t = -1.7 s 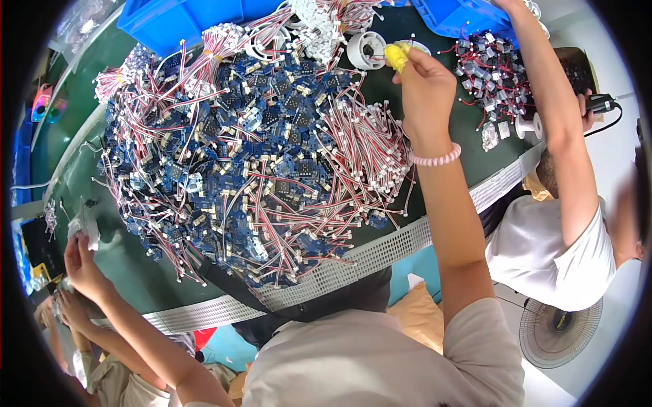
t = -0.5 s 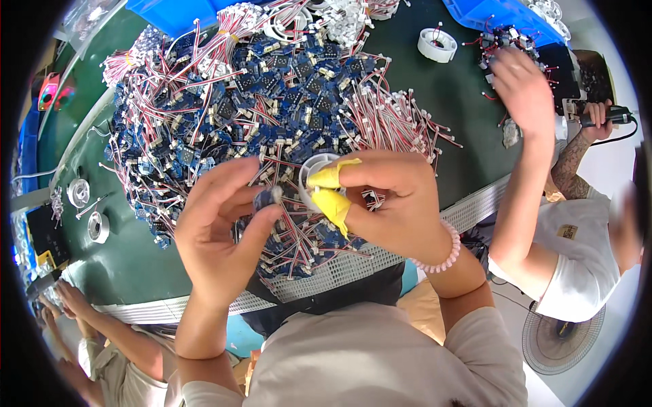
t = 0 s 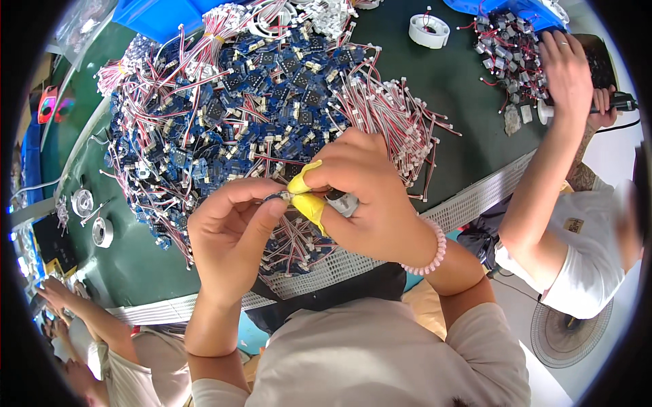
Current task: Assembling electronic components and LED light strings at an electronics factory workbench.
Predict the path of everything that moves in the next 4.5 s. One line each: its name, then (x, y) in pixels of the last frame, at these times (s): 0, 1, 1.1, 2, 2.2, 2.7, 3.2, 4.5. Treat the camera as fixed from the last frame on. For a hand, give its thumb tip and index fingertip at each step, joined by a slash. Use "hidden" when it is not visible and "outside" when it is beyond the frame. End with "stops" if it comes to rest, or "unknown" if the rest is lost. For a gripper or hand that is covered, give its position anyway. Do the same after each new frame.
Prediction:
white round plastic housing: (341, 202) (303, 191) (302, 190) (305, 203) (307, 190) (303, 180) (301, 178) (298, 175)
small blue circuit board: (276, 197) (255, 184) (252, 183) (286, 197) (287, 194) (279, 207) (278, 211) (264, 200)
small bunch of red and white connector wires: hidden (388, 97) (390, 96) (348, 200) (358, 196) hidden hidden hidden
left hand: (278, 206)/(275, 188) (251, 195)/(244, 181) (248, 194)/(242, 180) (285, 204)/(285, 190) (282, 207)/(281, 188) (281, 213)/(282, 188) (284, 216)/(281, 200) (270, 211)/(262, 187)
right hand: (316, 202)/(309, 189) (366, 99)/(369, 95) (369, 97)/(371, 88) (312, 201)/(301, 188) (320, 197)/(312, 179) (311, 206)/(306, 188) (307, 218)/(294, 200) (299, 211)/(295, 196)

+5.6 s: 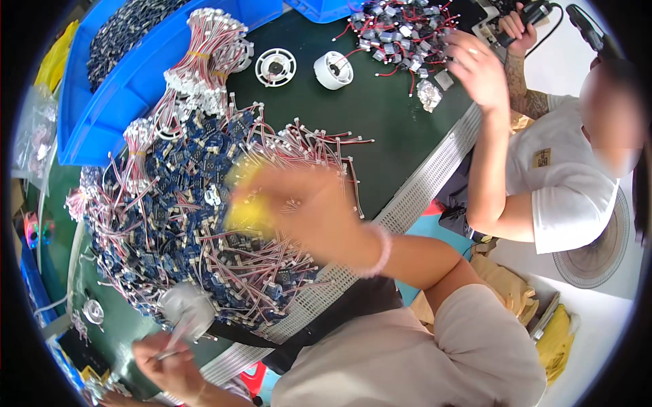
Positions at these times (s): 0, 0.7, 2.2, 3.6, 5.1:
white round plastic housing: (187, 308) (106, 299) hidden hidden hidden
white round plastic housing: (333, 70) (337, 63) (244, 243) (244, 245) (241, 250)
small blue circuit board: hidden hidden (213, 278) (228, 273) (202, 277)
left hand: (168, 348)/(161, 346) (112, 301)/(92, 294) (218, 287)/(207, 274) (230, 279)/(219, 268) (200, 281)/(189, 267)
right hand: (257, 220)/(251, 196) (350, 67)/(342, 49) (243, 268)/(228, 261) (248, 275)/(235, 262) (292, 166)/(288, 155)

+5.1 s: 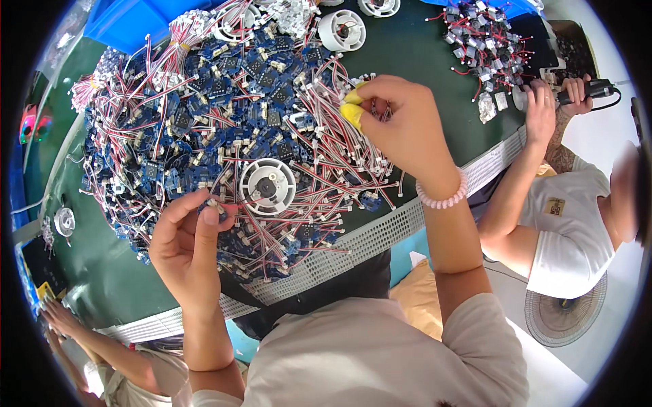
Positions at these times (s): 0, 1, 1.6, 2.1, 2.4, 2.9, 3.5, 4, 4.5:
white round plastic housing: (267, 187) (258, 193) (253, 188) (254, 184) (257, 187) (258, 186) (245, 221) (192, 267) (70, 266)
small blue circuit board: (214, 207) (235, 197) (219, 198) (234, 198) (241, 205) (248, 202) (279, 250) (214, 275) hidden
small bunch of red and white connector wires: (379, 108) (313, 200) (302, 207) (298, 201) (302, 210) (307, 210) (344, 244) (298, 233) hidden
left hand: (210, 211)/(201, 190) (237, 208)/(225, 192) (230, 206)/(221, 181) (237, 212)/(227, 187) (244, 215)/(237, 192) (250, 215)/(243, 191) (280, 261)/(272, 243) (201, 279)/(187, 266) (122, 229)/(100, 223)
right hand: (353, 117)/(355, 104) (287, 200)/(276, 177) (278, 211)/(261, 195) (274, 212)/(264, 198) (278, 215)/(269, 202) (283, 212)/(275, 199) (309, 246)/(298, 241) (281, 253)/(259, 212) (357, 153)/(347, 156)

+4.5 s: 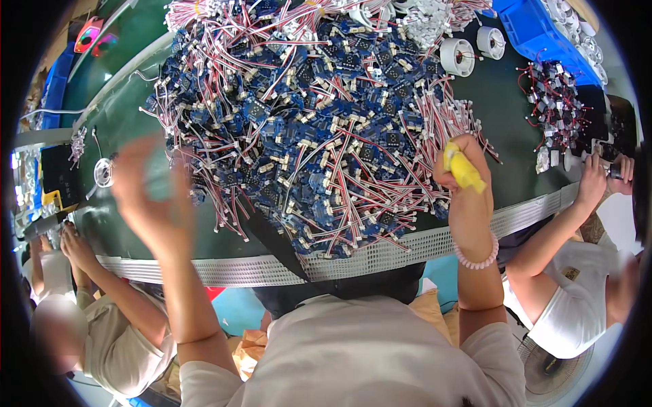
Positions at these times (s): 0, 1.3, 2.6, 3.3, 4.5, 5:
white round plastic housing: (457, 57) (457, 57) (457, 57) (440, 141) hidden (389, 154)
small blue circuit board: hidden (339, 182) (362, 195) (314, 179) (336, 174) (355, 175)
left hand: (181, 161)/(159, 144) (347, 200)/(351, 169) (359, 208)/(366, 182) (316, 192)/(316, 157) (328, 184)/(332, 176) (345, 185)/(345, 167)
right hand: (454, 159)/(439, 160) (375, 198)/(374, 186) (384, 205)/(382, 186) (458, 128)/(452, 110) (354, 190)/(350, 179) (375, 192)/(372, 174)

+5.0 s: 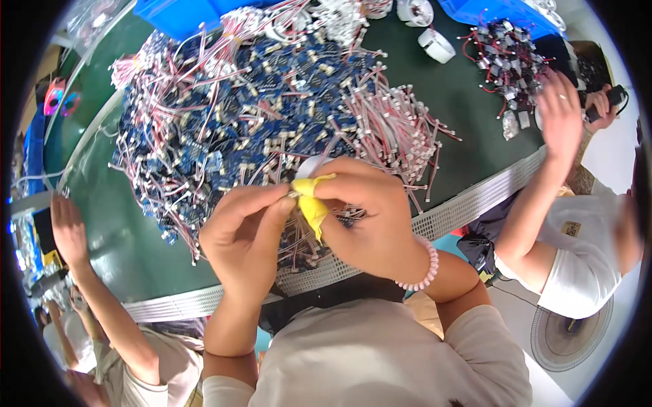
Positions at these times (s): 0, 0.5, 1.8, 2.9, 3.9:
white round plastic housing: (312, 169) (300, 176) (245, 197) (89, 199) (89, 199)
small blue circuit board: hidden hidden hidden (318, 106) (297, 188)
small bunch of red and white connector wires: (350, 214) (341, 209) (371, 157) (370, 100) (362, 180)
left hand: (286, 205)/(279, 189) (279, 210)/(275, 195) (168, 230)/(166, 223) (318, 114)/(317, 94) (295, 199)/(284, 175)
right hand: (314, 206)/(304, 191) (316, 203)/(301, 194) (326, 146)/(328, 125) (350, 110)/(361, 97) (330, 197)/(325, 185)

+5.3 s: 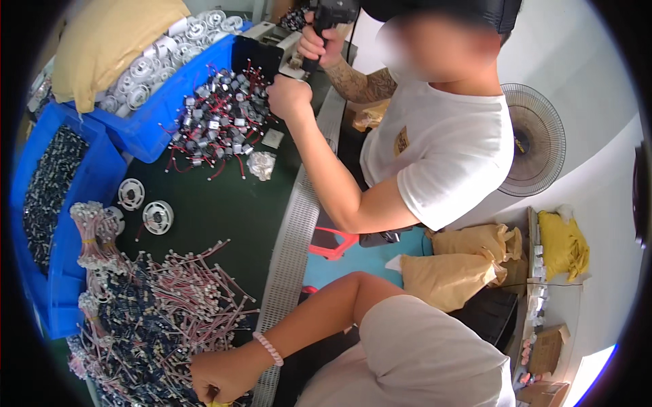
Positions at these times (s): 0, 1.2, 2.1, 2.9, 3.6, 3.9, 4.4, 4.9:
white round plastic housing: (158, 217) (159, 207) (155, 338) hidden hidden hidden hidden hidden
white round plastic housing: hidden (156, 214) (156, 214) (156, 214) (156, 214) (156, 214) (167, 207) (158, 222)
small blue circuit board: hidden outside (175, 403) (170, 371) hidden hidden hidden hidden
left hand: outside outside (177, 402)/(168, 394) (174, 376)/(163, 367) (172, 387)/(164, 382) (175, 391)/(166, 387) unknown
right hand: outside/(214, 405) (163, 215)/(150, 199) (135, 318)/(127, 314) (188, 358)/(178, 359) (184, 381)/(179, 379) (188, 388)/(176, 387) (183, 209)/(176, 210) (165, 242)/(159, 240)

